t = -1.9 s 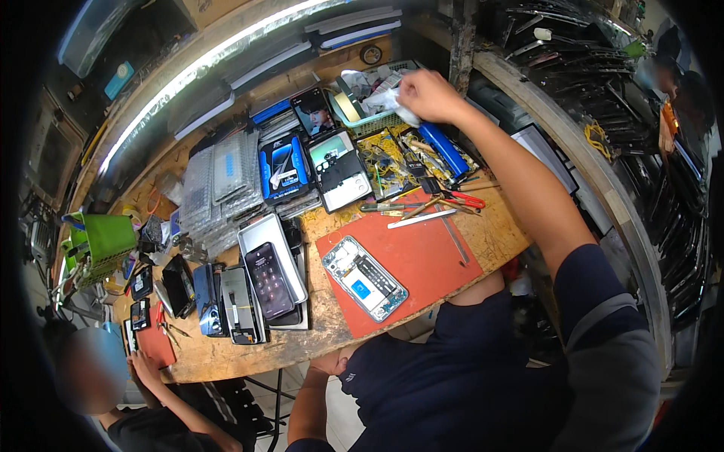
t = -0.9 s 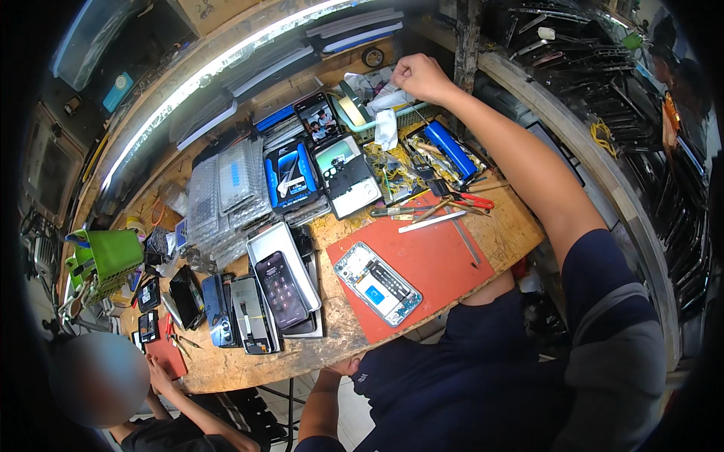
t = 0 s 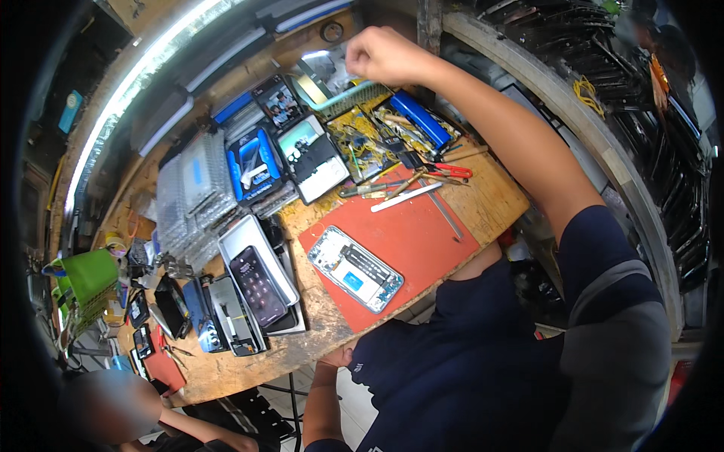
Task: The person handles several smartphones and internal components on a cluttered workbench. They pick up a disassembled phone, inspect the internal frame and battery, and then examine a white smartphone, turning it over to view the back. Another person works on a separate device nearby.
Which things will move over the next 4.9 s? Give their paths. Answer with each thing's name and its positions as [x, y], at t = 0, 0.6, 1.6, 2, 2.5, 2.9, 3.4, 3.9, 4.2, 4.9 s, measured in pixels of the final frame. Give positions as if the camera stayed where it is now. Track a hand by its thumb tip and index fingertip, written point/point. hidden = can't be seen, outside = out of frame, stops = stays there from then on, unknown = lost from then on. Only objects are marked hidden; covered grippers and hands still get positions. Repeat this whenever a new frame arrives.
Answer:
bunch of metal pry tools and tweezers: [394, 193] [378, 193] [360, 153] [355, 157] stops
red-handled cutters: [449, 172] [449, 172] [449, 172] [449, 172] [435, 168] [375, 152] [366, 149] stops
thin wooden-handled tool: hidden hidden hidden hidden hidden [433, 182] [433, 182] [429, 177] [376, 144] [367, 152]
right hand: [354, 76]/[355, 71] [416, 192]/[408, 184] [367, 126]/[360, 121] [454, 178]/[456, 155] [453, 182]/[456, 171] [371, 144]/[381, 137] [439, 184]/[444, 164] [436, 189]/[429, 170] [380, 146]/[376, 137] [385, 160]/[380, 156]

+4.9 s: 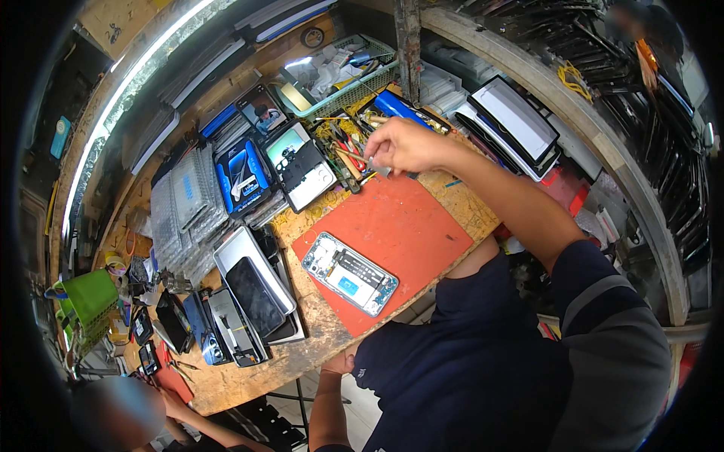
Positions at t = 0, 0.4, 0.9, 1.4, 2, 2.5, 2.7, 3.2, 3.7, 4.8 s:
small black rectangular pad: [413, 174] [411, 174] hidden hidden [367, 129] [355, 128] stops
right hand: [373, 162]/[368, 158] [405, 166]/[404, 162] [395, 173]/[402, 170] [398, 154]/[404, 151] [380, 122]/[375, 112] [346, 184]/[343, 175] [351, 165]/[349, 158] [345, 164]/[340, 155] [354, 121]/[345, 115] [338, 155]/[330, 142]

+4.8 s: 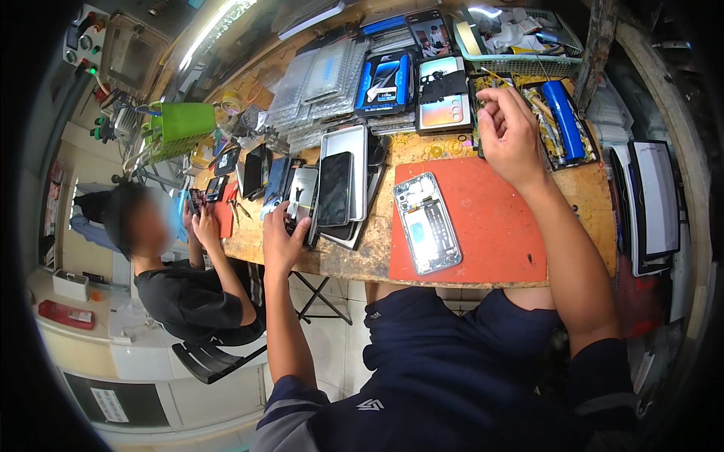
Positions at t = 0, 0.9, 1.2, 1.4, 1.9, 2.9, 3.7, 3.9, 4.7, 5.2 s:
white box tray with a black smartphone in it: [342, 179] [342, 179] [342, 179] [342, 179] [342, 179] [342, 179] [342, 179] [342, 179] [342, 179] [327, 172]
dark phone frame: hidden [275, 187] [273, 187] [266, 191] [266, 188] [258, 195] [290, 191] [290, 191] hidden hidden
left hand: [309, 223]/[287, 204] [271, 212]/[267, 202] [270, 213]/[269, 205] [260, 215]/[259, 207] [258, 213]/[255, 203] [246, 215]/[244, 207] [283, 214]/[275, 204] [282, 213]/[276, 205] [323, 202]/[303, 194] [345, 196]/[314, 180]
right hand: [484, 113]/[482, 97] [478, 120]/[475, 111] [477, 122]/[474, 115] [477, 123]/[475, 116] [479, 125]/[476, 119] [478, 125]/[477, 121] [481, 127]/[479, 124] unknown

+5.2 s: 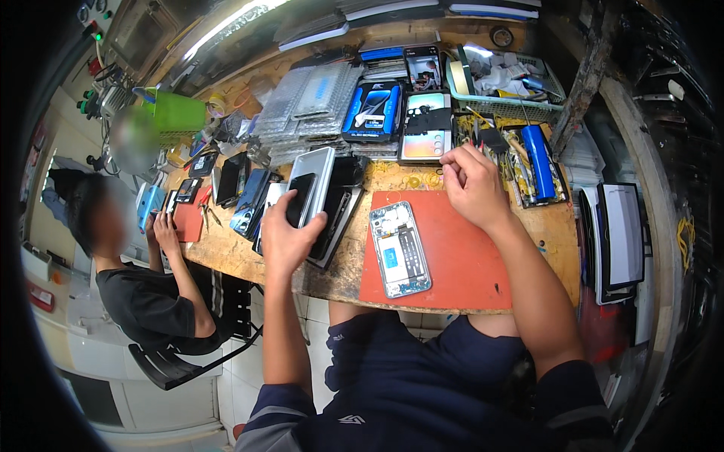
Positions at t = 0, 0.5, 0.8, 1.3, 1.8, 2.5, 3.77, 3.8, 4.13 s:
white box tray with a black smartphone in it: [307, 190] [308, 202] [272, 198] [321, 210] [316, 204] [335, 204] [368, 228] stops
left hand: [320, 216]/[291, 196] [319, 230]/[289, 204] [289, 224]/[261, 206] [335, 244]/[304, 214] [327, 237]/[298, 207] [345, 242]/[300, 192] [371, 249]/[333, 215] [356, 241]/[319, 210] [281, 227]/[263, 210]
right hand: [450, 168]/[447, 163] [450, 170]/[449, 165] [449, 170]/[448, 166] [450, 172]/[448, 167] [448, 172]/[445, 168] [447, 171]/[445, 167] [430, 193]/[428, 190] stops

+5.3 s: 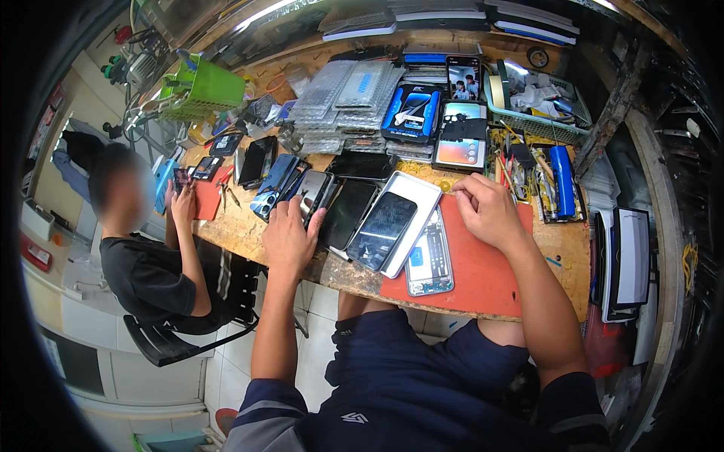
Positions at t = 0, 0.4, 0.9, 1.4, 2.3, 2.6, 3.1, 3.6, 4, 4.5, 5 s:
disassembled phone with exposed battery: [430, 254] [430, 254] [430, 254] [430, 254] [432, 251] [432, 246] [439, 193] [459, 176] [451, 179] [427, 155] [413, 146]
black flex cable: [438, 253] [438, 253] [438, 253] [438, 253] [444, 255] [442, 256] [449, 208] [468, 195] [460, 193] [448, 220] [470, 183]
white box tray with a black smartphone in it: [393, 224] [398, 220] [392, 214] [348, 188] [340, 188] stops
phone screen assembly with silver back: [312, 193] [297, 204] stops
left hand: [316, 212]/[297, 201] [401, 258]/[380, 216] [387, 254]/[363, 205] [359, 214]/[330, 184] [439, 301]/[410, 233] [443, 299]/[402, 227] [434, 169]/[427, 139] [458, 195]/[451, 157] [452, 181]/[445, 156] [418, 154]/[406, 134] [401, 146]/[397, 130]
right hand: [461, 194]/[459, 191] [460, 194]/[460, 192] [462, 194]/[460, 190] [467, 192]/[464, 189] [432, 214]/[432, 193] [443, 195]/[434, 179] [458, 180]/[446, 185] [479, 171]/[471, 178] [471, 177]/[473, 162] [439, 224]/[440, 221] [460, 193]/[460, 189]

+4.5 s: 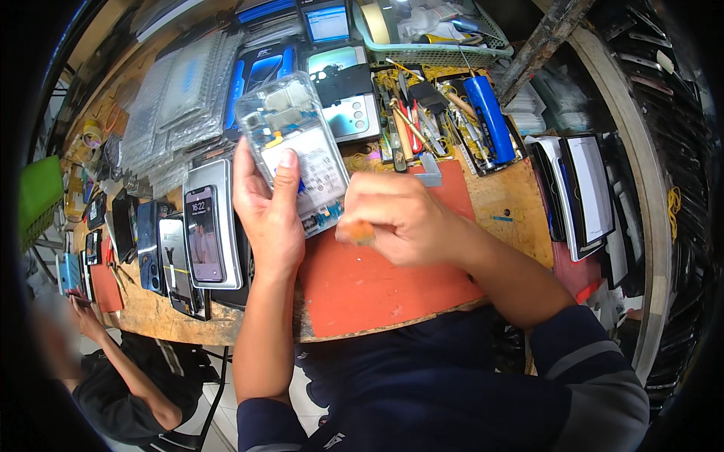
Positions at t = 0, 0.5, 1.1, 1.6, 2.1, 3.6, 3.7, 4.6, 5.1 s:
disassembled phone with exposed battery: [294, 153] [271, 152] [288, 158] [292, 159] [291, 160] [342, 168] [341, 167] [344, 163] [352, 158]
black flex cable: [358, 232] [371, 168] [360, 134] [361, 131] [361, 138] hidden hidden hidden hidden
left hand: [283, 149]/[260, 124] [253, 152]/[244, 126] [273, 150]/[264, 128] [282, 154]/[268, 128] [282, 154]/[267, 131] [341, 165]/[297, 133] [341, 165]/[298, 135] [337, 166]/[301, 158] [329, 160]/[307, 155]
right hand: [347, 236]/[347, 233] [360, 183]/[358, 175] [367, 175]/[350, 165] [366, 180]/[349, 164] [365, 173]/[368, 130] [375, 159]/[366, 164] [375, 159]/[366, 163] [380, 154]/[373, 160] [385, 151]/[374, 156]

